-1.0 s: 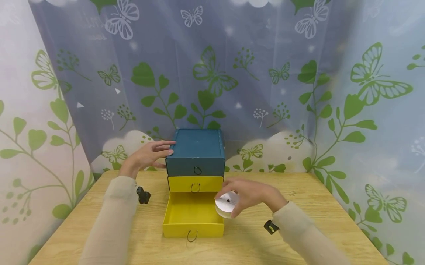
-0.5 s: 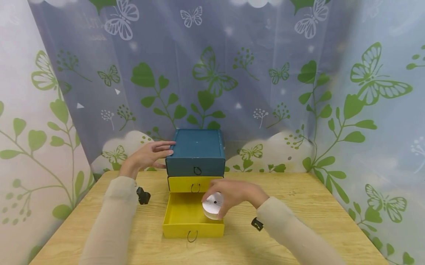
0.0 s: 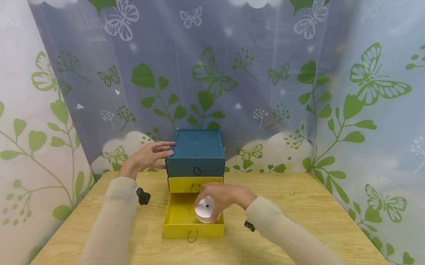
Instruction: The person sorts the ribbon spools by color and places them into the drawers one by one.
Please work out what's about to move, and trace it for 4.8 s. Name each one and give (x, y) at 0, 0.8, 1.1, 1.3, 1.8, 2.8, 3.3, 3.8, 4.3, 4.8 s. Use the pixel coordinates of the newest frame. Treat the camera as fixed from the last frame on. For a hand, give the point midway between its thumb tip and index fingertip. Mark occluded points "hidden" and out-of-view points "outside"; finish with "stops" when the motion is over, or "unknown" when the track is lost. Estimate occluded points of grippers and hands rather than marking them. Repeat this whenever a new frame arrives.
right hand: (203, 211) (200, 210) (199, 210) (199, 210) (200, 210) (199, 206) (198, 213) (197, 229) (198, 238) (194, 235)

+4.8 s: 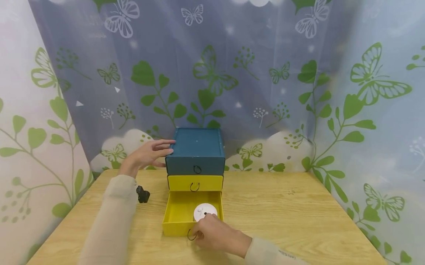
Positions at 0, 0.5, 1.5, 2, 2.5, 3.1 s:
yellow drawer with black loop handle: (193, 219) (194, 218) (195, 210) (194, 205) (195, 201) (195, 198)
right hand: (194, 233) (196, 230) (196, 220) (195, 211) (196, 205) (196, 201)

